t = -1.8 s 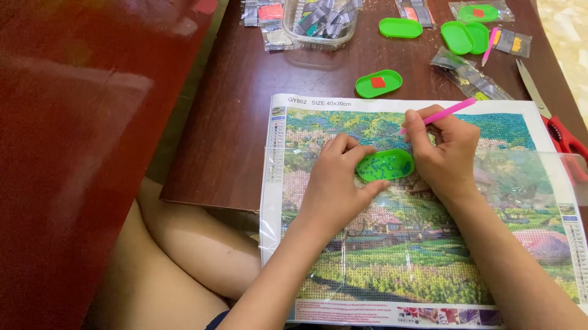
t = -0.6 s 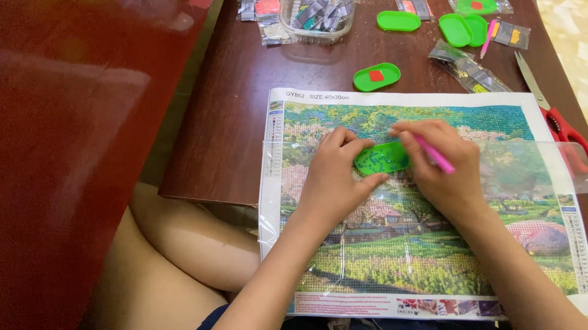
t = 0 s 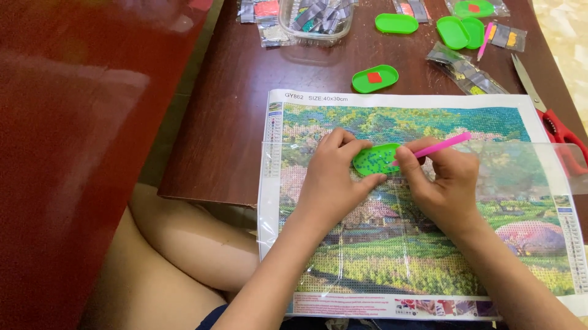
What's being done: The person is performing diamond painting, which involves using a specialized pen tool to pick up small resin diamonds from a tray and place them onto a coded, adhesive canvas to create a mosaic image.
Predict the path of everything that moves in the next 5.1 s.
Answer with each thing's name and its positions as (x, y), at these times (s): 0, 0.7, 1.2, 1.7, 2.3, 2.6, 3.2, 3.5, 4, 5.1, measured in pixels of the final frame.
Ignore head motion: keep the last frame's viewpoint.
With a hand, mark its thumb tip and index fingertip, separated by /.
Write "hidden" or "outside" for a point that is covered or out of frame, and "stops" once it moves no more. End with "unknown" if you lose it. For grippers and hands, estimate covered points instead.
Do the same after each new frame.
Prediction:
pink diamond painting pen: (434, 148) (462, 124) (462, 100) (479, 100) (479, 101) (478, 101) (478, 102) (477, 101) (477, 101) (403, 97)
green tray with blue diamonds: (379, 159) (382, 161) (382, 161) (381, 161) (382, 162) (382, 162) (379, 167) (368, 165) (347, 166) (340, 168)
left hand: (382, 179)/(369, 146) (382, 180)/(368, 148) (383, 179)/(369, 148) (383, 179)/(369, 148) (383, 180)/(369, 150) (382, 181)/(368, 150) (376, 186)/(369, 154) (367, 187)/(357, 153) (347, 186)/(334, 156) (342, 188)/(327, 159)
right hand: (401, 152)/(400, 155) (428, 125)/(422, 127) (431, 102)/(428, 105) (452, 97)/(445, 106) (451, 97)/(444, 108) (451, 97)/(444, 107) (450, 98)/(443, 109) (449, 97)/(441, 109) (449, 97)/(440, 107) (376, 99)/(374, 105)

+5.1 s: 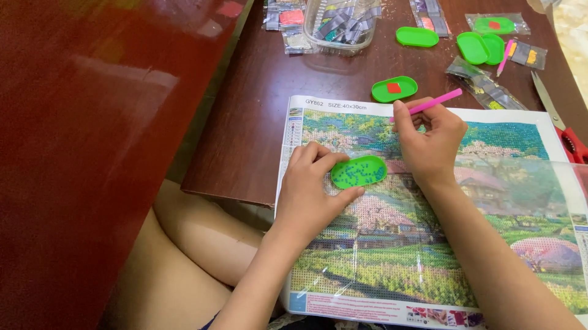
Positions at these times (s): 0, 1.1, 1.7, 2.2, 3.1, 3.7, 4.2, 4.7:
pink diamond painting pen: (427, 105) (442, 118) (417, 156) (413, 157) (428, 105) (426, 106) (423, 132) (439, 136)
right hand: (399, 105)/(397, 111) (411, 114)/(404, 127) (390, 150)/(386, 165) (388, 152)/(384, 168) (406, 99)/(397, 116) (403, 100)/(396, 117) (407, 111)/(390, 113) (423, 115)/(404, 104)

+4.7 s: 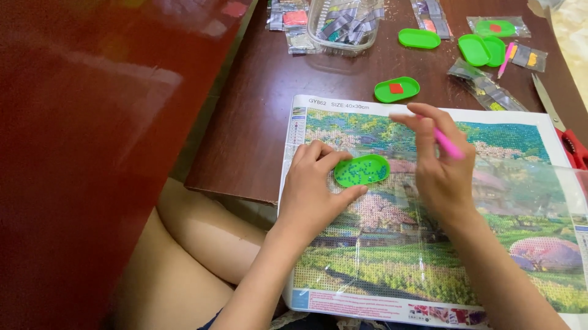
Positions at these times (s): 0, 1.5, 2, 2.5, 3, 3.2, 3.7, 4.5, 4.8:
pink diamond painting pen: (440, 137) (437, 116) (426, 113) (421, 114) (408, 160) (403, 163) (405, 163) (429, 115) (428, 116)
right hand: (425, 116)/(405, 105) (408, 110)/(401, 124) (401, 107)/(396, 118) (398, 106)/(394, 118) (379, 155)/(376, 171) (374, 159)/(370, 173) (376, 159)/(372, 176) (404, 108)/(399, 120) (403, 108)/(399, 121)

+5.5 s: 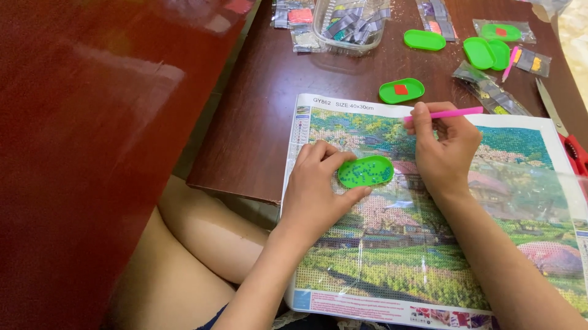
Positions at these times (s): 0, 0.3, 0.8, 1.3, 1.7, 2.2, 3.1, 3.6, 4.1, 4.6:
pink diamond painting pen: (444, 115) (426, 125) (405, 170) (409, 168) (451, 114) (439, 117) (438, 117) (443, 154) (407, 176) (406, 176)
right hand: (420, 104)/(411, 113) (409, 110)/(394, 110) (377, 162)/(372, 176) (383, 158)/(377, 175) (433, 102)/(419, 117) (419, 107)/(409, 118) (423, 103)/(408, 120) (423, 142)/(420, 129) (381, 154)/(397, 191) (379, 155)/(398, 191)

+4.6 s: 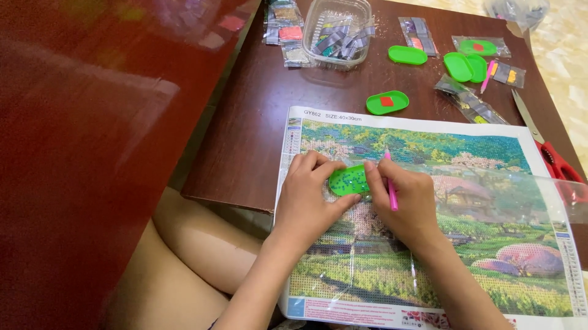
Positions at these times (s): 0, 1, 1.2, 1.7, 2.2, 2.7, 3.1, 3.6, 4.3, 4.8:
pink diamond painting pen: (390, 181) (401, 176) (423, 164) (411, 161) (421, 158) (402, 119) (390, 121) stops
right hand: (365, 162)/(384, 195) (382, 170)/(381, 166) (409, 149)/(398, 134) (389, 150)/(380, 167) (398, 145)/(386, 163) (379, 113)/(375, 121) (369, 117)/(367, 125) (370, 119)/(367, 125) (363, 122)/(363, 128) (365, 121)/(364, 127)

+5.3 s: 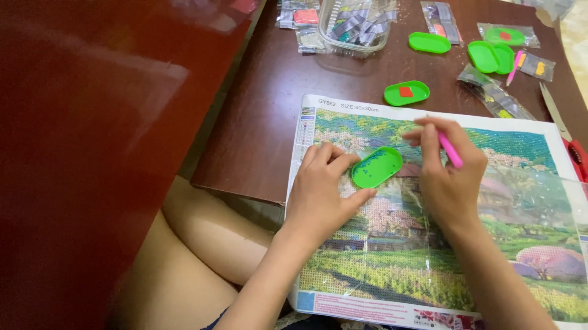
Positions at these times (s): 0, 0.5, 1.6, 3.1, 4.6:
pink diamond painting pen: (446, 145) (444, 204) (442, 207) (433, 204) (427, 215)
green tray with blue diamonds: (377, 167) (382, 167) (383, 170) (391, 193) (385, 201)
clear plastic cover film: (447, 225) (447, 225) (447, 225) (447, 225) (444, 206)
left hand: (368, 192)/(356, 161) (373, 191)/(363, 160) (375, 196)/(362, 166) (368, 208)/(371, 168) (337, 144)/(346, 116)
right hand: (425, 129)/(417, 121) (438, 198)/(445, 189) (440, 194)/(441, 198) (395, 219)/(419, 200) (387, 226)/(411, 212)

